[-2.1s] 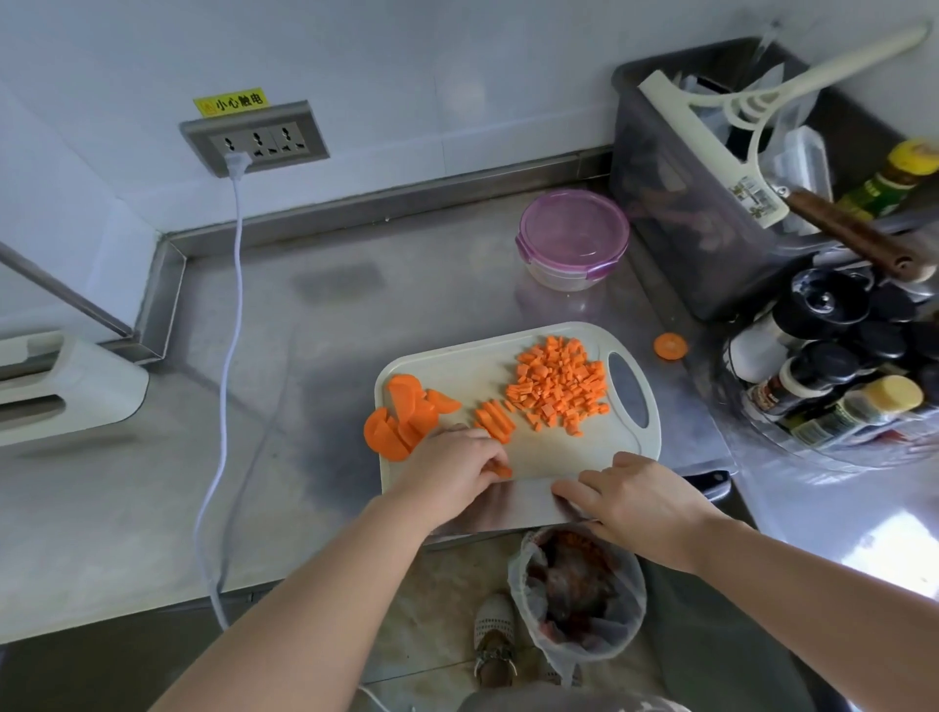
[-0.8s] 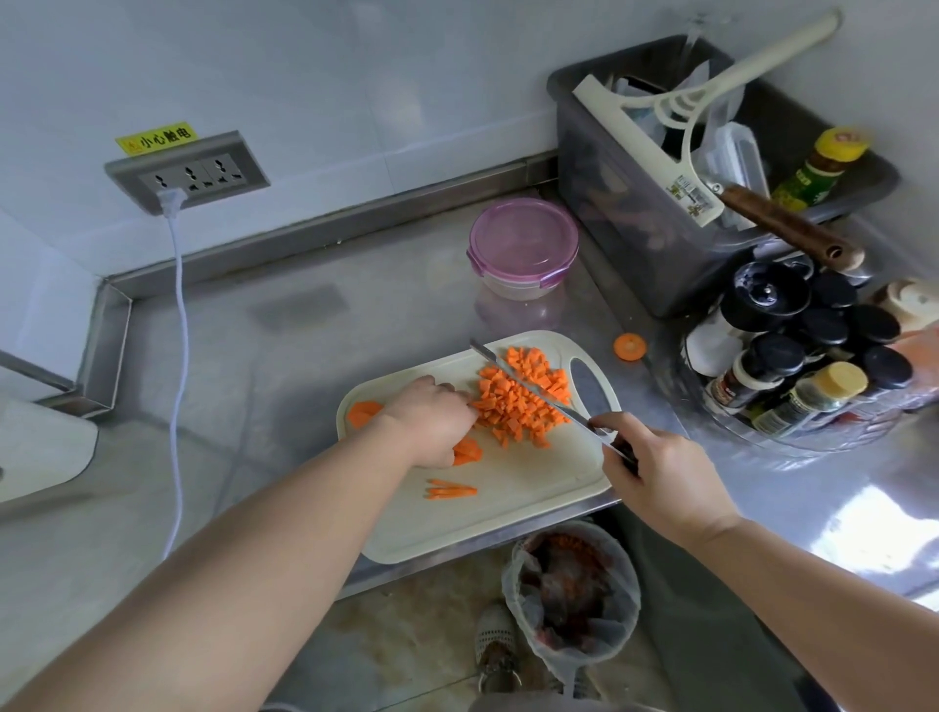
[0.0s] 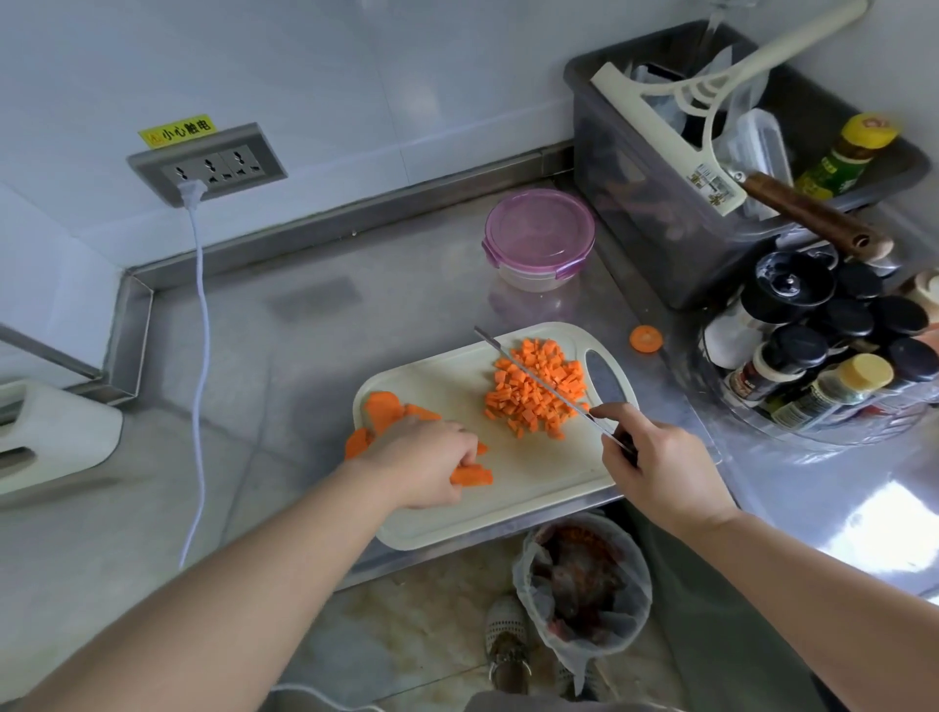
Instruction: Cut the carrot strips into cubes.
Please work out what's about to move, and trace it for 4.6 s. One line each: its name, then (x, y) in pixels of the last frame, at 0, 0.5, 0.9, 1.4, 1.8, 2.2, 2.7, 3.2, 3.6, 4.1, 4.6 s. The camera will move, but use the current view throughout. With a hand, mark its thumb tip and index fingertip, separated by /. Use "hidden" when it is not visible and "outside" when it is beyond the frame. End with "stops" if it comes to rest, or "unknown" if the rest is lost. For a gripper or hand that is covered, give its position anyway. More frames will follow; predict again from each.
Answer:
kitchen knife with black handle: (558, 395) (545, 409) (541, 413) (541, 405) (529, 414) (526, 416) (510, 440) (507, 442) (518, 426) (510, 441) (508, 445)
small bunch of carrot strips: (481, 448) (481, 448) (471, 447) (476, 441) (478, 439) (479, 434) (473, 426) (469, 426) (473, 418) (472, 423) (470, 427)
left hand: (460, 477)/(469, 463) (466, 482)/(463, 468) (462, 444)/(463, 421) (468, 435)/(476, 428) (474, 440)/(476, 431) (476, 430)/(472, 424) (466, 429)/(462, 424) (468, 427)/(461, 425) (474, 417)/(469, 415) (467, 423)/(460, 424) (465, 421)/(460, 425)
right hand: (608, 444)/(593, 417) (595, 453)/(579, 425) (576, 445)/(561, 421) (576, 442)/(563, 419) (566, 447)/(552, 427) (559, 451)/(545, 433) (540, 459)/(524, 449) (547, 475)/(533, 460) (546, 451)/(544, 458) (543, 467)/(535, 463) (546, 479)/(534, 467)

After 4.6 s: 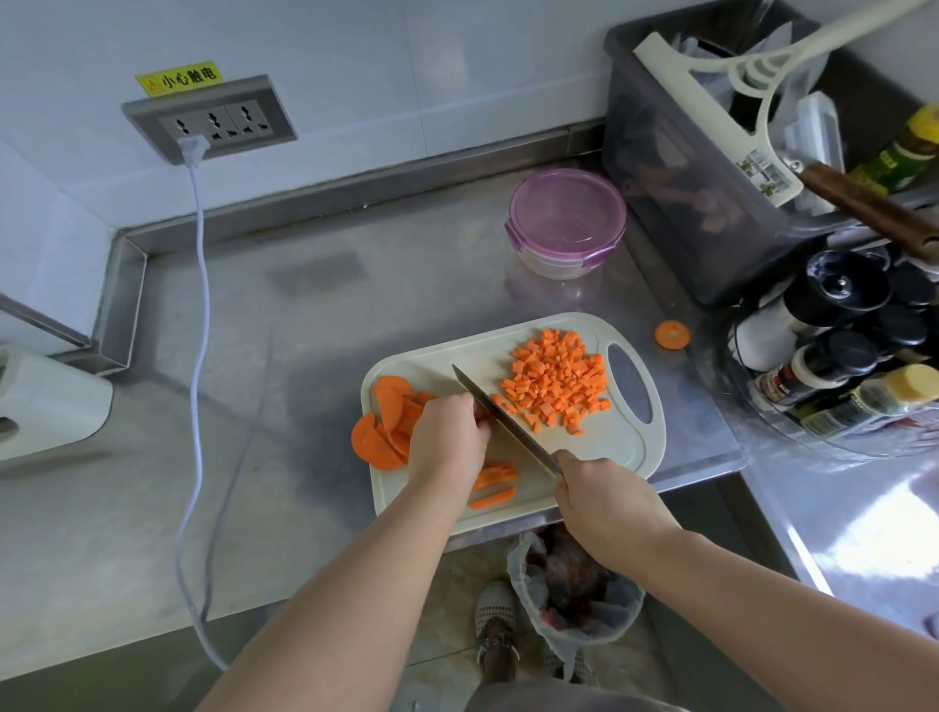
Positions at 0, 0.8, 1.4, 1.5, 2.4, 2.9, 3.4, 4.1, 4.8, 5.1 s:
kitchen knife with black handle: (525, 439) (574, 386) (598, 405) (599, 400) (540, 439) (533, 443) (531, 441) (524, 440) (531, 425) (531, 420)
bundle of carrot strips: (496, 477) (496, 477) (496, 477) (496, 477) (494, 457) (484, 448) (488, 443) (489, 435) (496, 423) (493, 423)
left hand: (481, 411)/(474, 416) (459, 340)/(469, 330) (525, 356)/(561, 357) (514, 336)/(549, 329) (492, 455)/(484, 434) (475, 459)/(465, 434) (480, 436)/(475, 421) (491, 438)/(481, 418) (494, 427)/(491, 405) (502, 423)/(485, 398)
right hand: (565, 477)/(551, 463) (620, 409)/(596, 384) (669, 465)/(645, 426) (659, 454)/(642, 420) (577, 469)/(592, 495) (564, 474)/(550, 470) (561, 472)/(549, 460) (551, 476)/(539, 466) (559, 455)/(563, 479) (561, 444)/(553, 458)

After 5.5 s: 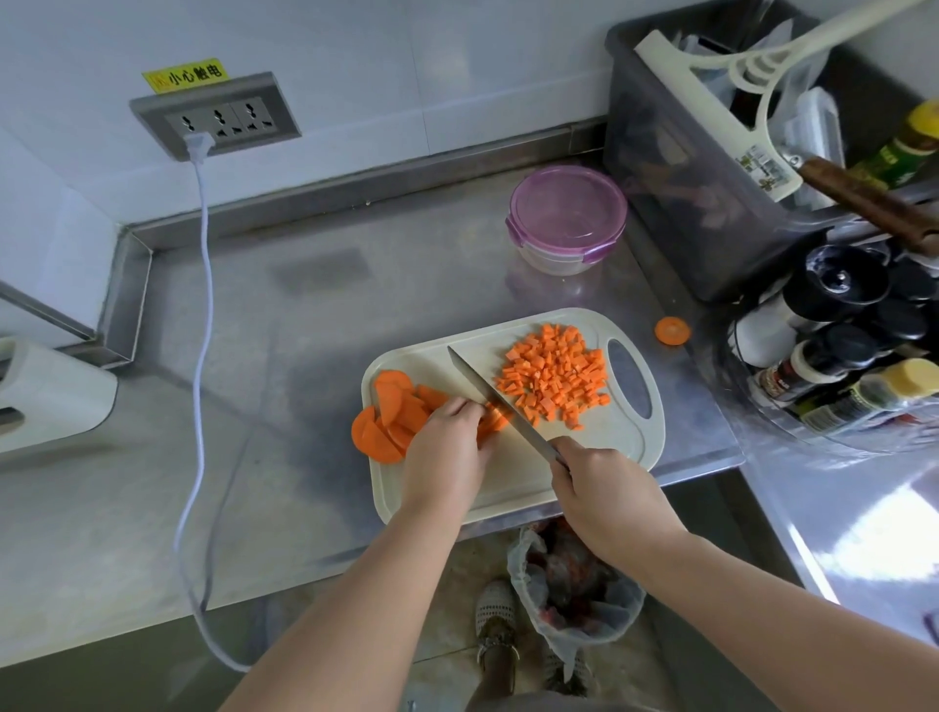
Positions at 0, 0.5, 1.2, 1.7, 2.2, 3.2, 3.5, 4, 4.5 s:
kitchen knife with black handle: (525, 427) (518, 428) (537, 411) (524, 420) (521, 423) (518, 430) (516, 431) (524, 414) (553, 391)
left hand: (492, 426)/(485, 412) (485, 437)/(480, 432) (502, 422)/(491, 414) (496, 421)/(485, 403) (494, 446)/(485, 432) (487, 420)/(478, 415) (482, 432)/(478, 428) (494, 422)/(484, 410) (464, 386)/(466, 376)
right hand: (554, 452)/(545, 452) (566, 471)/(550, 452) (564, 438)/(567, 455) (552, 444)/(552, 454) (563, 471)/(553, 454) (564, 473)/(550, 461) (562, 479)/(550, 463) (550, 440)/(554, 457) (585, 420)/(605, 447)

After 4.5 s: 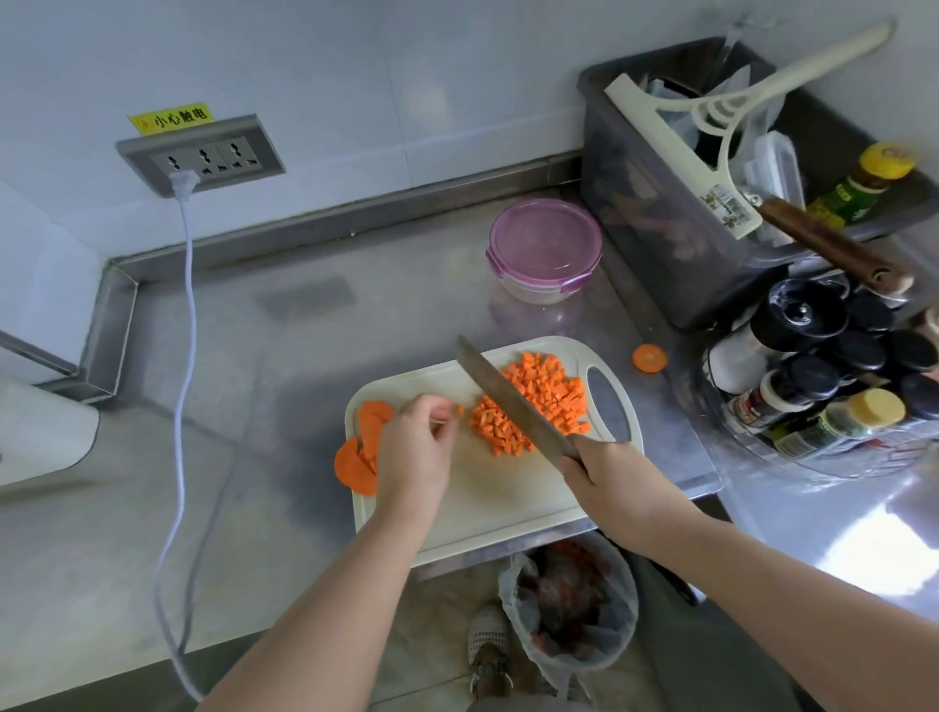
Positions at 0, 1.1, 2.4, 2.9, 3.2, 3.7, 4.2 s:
kitchen knife with black handle: (531, 423) (497, 427) (485, 435) (483, 437) (477, 441) (470, 443) (477, 440)
stack of carrot slices: (357, 467) (364, 461) (372, 489) (381, 486) (381, 486) (381, 493) (379, 503)
left hand: (445, 417)/(448, 407) (355, 446)/(365, 432) (364, 493)/(373, 463) (368, 493)/(375, 465) (370, 490)/(375, 461) (365, 488)/(382, 468) (367, 502)/(371, 480)
right hand: (563, 452)/(582, 479) (519, 458)/(529, 483) (511, 459)/(522, 484) (508, 462)/(513, 486) (500, 467)/(503, 491) (490, 472)/(494, 493) (500, 472)/(501, 491)

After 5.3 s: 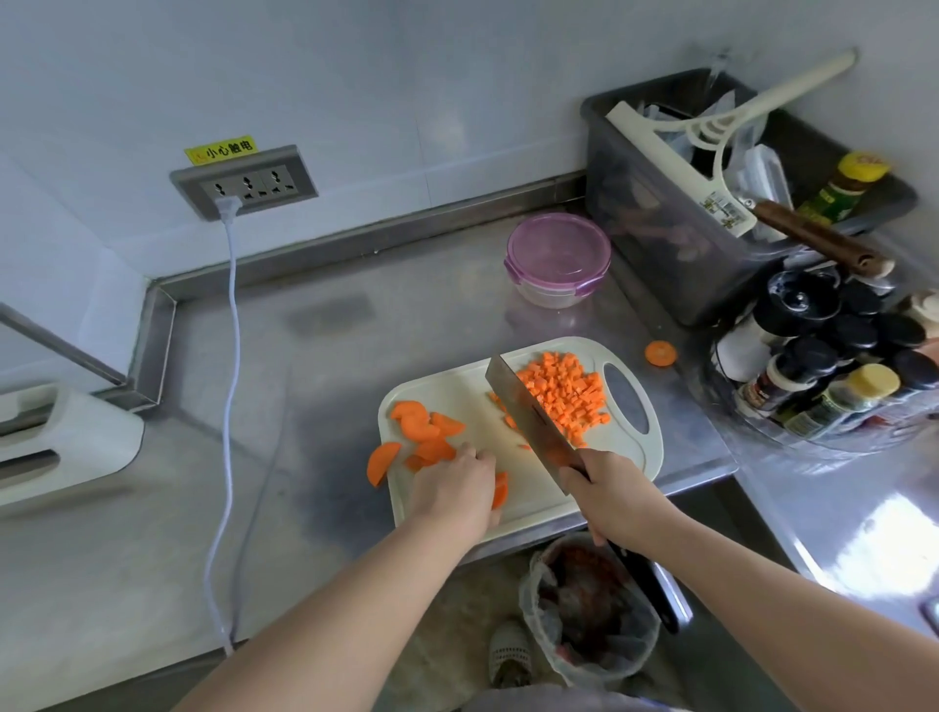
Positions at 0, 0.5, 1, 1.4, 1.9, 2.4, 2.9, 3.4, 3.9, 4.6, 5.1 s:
kitchen knife with black handle: (549, 440) (536, 448) (522, 455) (512, 457) (519, 454) (524, 448) (511, 447) stops
stack of carrot slices: (496, 489) (499, 464) (495, 452) stops
left hand: (495, 494)/(481, 459) (475, 461)/(500, 425) (499, 461)/(496, 448) (485, 455)/(486, 447) (486, 446)/(488, 441) (492, 448)/(493, 440) (495, 447)/(496, 445) (495, 448)/(491, 442) (487, 447)/(483, 440) (493, 445)/(495, 441) (493, 443)/(492, 440)
right hand: (567, 466)/(568, 490) (561, 473)/(572, 500) (542, 481)/(547, 504) (534, 485)/(535, 499) (540, 481)/(538, 492) (546, 472)/(551, 492) (541, 480)/(535, 479) (545, 487)/(536, 482) (545, 496)/(532, 479) (553, 495)/(540, 481) (548, 494)/(534, 476)

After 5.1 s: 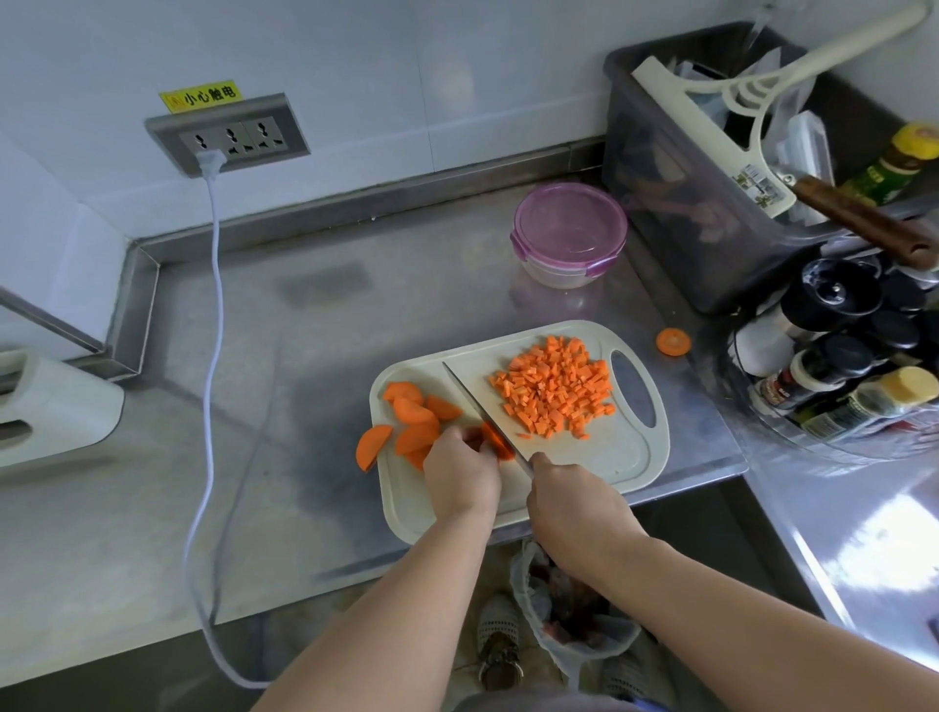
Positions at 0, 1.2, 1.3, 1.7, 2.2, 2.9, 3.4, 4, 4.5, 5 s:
left hand: (489, 431)/(488, 427) (486, 437)/(489, 437) (485, 437)/(488, 437) (427, 413)/(440, 396) (483, 437)/(499, 453) (489, 434)/(493, 445) (484, 439)/(497, 454) (488, 443)/(495, 450) (488, 440)/(490, 445) (477, 441)/(484, 447)
right hand: (544, 488)/(530, 468) (539, 482)/(533, 473) (539, 478)/(533, 470) (532, 464)/(529, 455) (534, 474)/(530, 476) (536, 484)/(525, 466) (534, 465)/(531, 468) (528, 486)/(521, 480) (526, 481)/(521, 471) (530, 495)/(519, 470)

